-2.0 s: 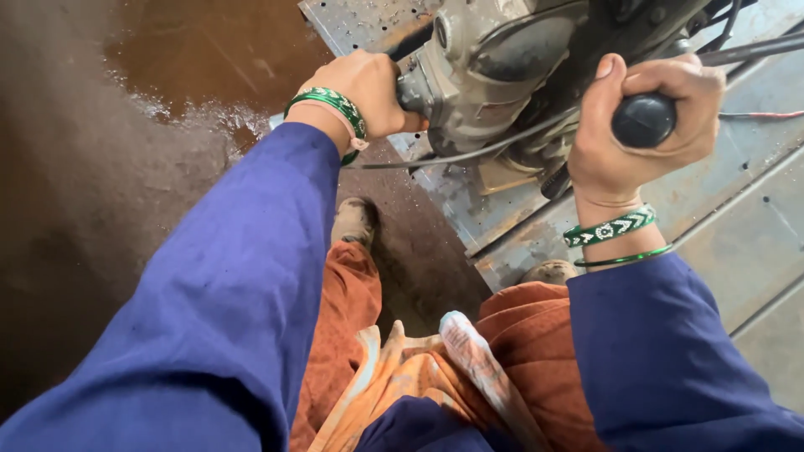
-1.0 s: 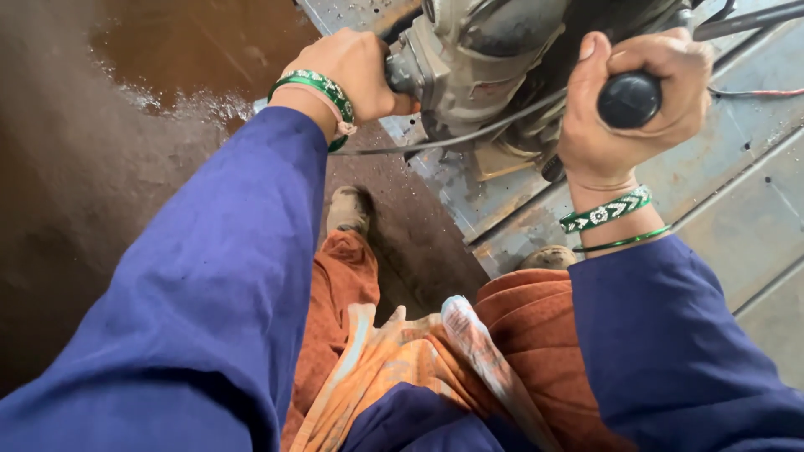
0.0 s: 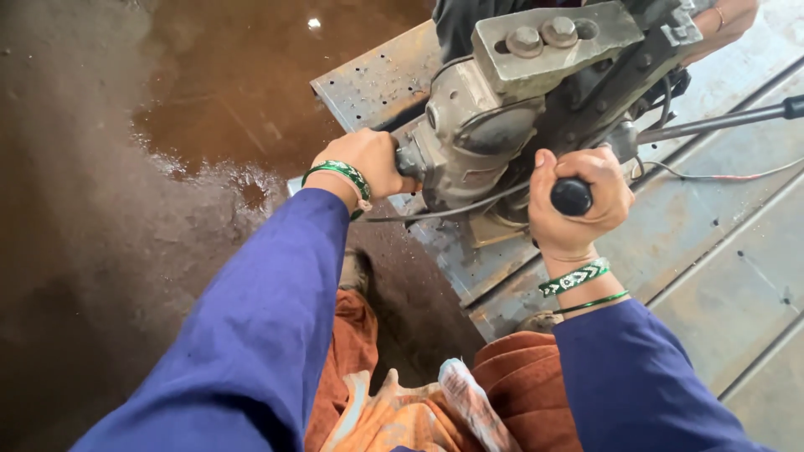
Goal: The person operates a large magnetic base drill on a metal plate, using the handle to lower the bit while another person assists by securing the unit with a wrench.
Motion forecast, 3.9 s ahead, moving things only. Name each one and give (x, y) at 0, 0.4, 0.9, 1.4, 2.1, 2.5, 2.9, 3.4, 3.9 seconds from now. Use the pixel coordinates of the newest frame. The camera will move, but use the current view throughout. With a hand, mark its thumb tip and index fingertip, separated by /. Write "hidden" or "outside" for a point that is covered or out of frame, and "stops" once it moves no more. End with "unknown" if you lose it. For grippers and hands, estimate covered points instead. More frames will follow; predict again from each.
right hand: (544, 150)/(567, 168) (538, 153)/(558, 171) (534, 160)/(550, 180) (526, 165)/(546, 183) (525, 167)/(543, 182) (522, 168)/(542, 184) (522, 169)/(540, 183) (517, 173)/(534, 188) (513, 175)/(533, 190)

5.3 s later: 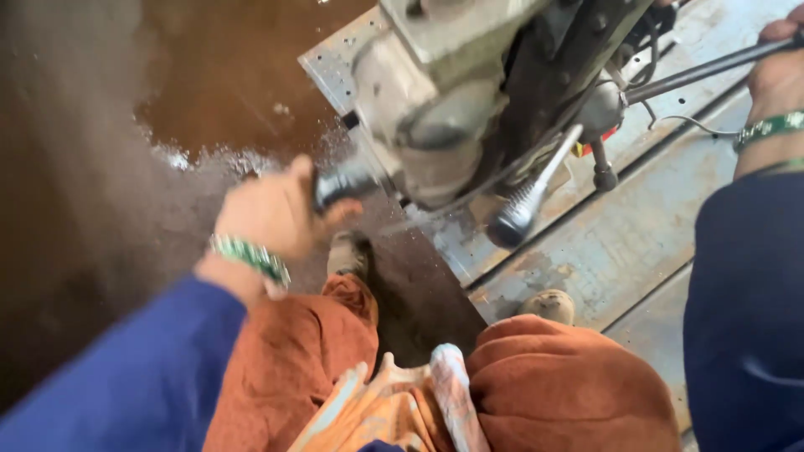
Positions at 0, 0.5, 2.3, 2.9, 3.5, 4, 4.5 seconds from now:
large grey magnetic base drill: (484, 94) (475, 103) (523, 144) (523, 144) (518, 140) (509, 131) (508, 121)
left hand: (357, 209)/(302, 191) (351, 222)/(308, 194) (447, 325)/(420, 267) (443, 319)/(416, 264) (431, 318)/(409, 258) (413, 344)/(396, 266) (415, 330)/(400, 258)
right hand: outside outside/(802, 15) unknown

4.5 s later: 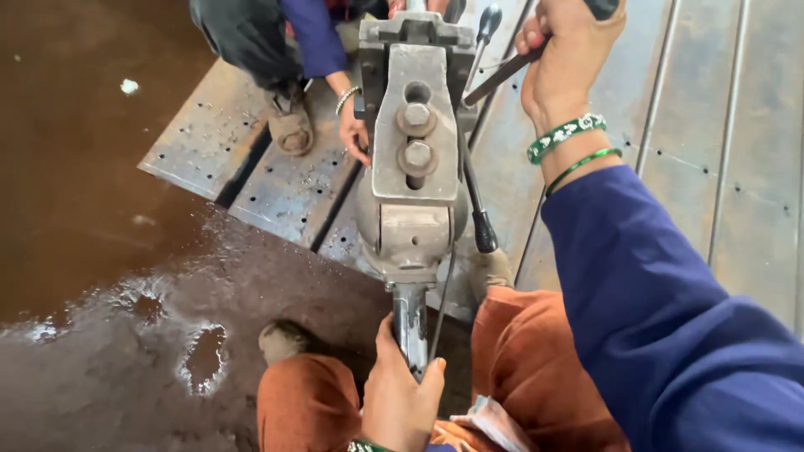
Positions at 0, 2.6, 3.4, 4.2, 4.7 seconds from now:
large grey magnetic base drill: (417, 163) (422, 183) (416, 183) (416, 185) (412, 169)
right hand: outside/(561, 14) (561, 41)/(560, 48) (556, 51)/(563, 50) (547, 72)/(549, 68) (557, 78)/(562, 73)

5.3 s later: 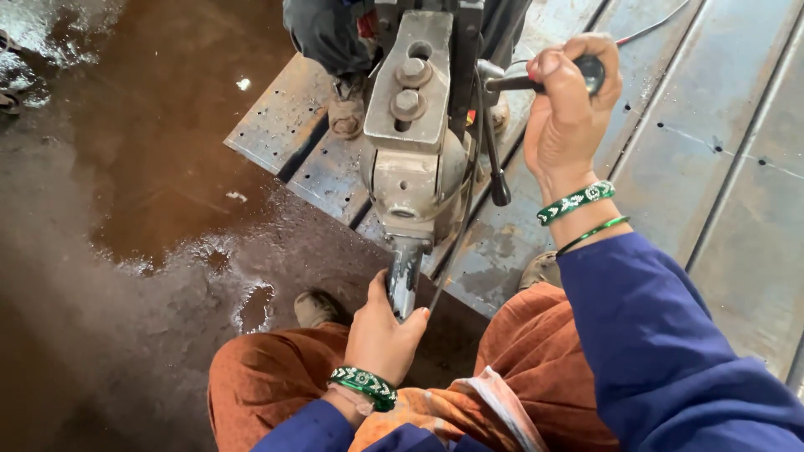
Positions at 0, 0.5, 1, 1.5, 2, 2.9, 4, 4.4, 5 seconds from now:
right hand: (555, 62)/(569, 56) (524, 67)/(563, 64) (521, 69)/(557, 69) (524, 75)/(555, 75) (520, 76)/(551, 77) (518, 80)/(551, 79) (518, 80)/(549, 82) (514, 82)/(548, 83) (509, 89)/(543, 88)

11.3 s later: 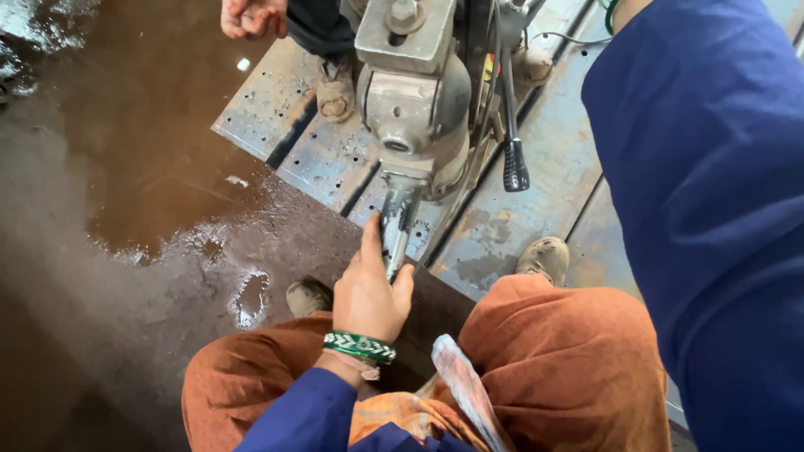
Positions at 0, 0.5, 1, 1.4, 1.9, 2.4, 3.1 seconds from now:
large grey magnetic base drill: (421, 75) (434, 72) (436, 67) (428, 69) (431, 71) (422, 70) (428, 75)
left hand: (408, 270)/(371, 216) (413, 263)/(378, 211) (410, 260)/(375, 209) (406, 258)/(369, 206) (414, 251)/(377, 206) (420, 220)/(384, 202) (422, 217)/(387, 198)

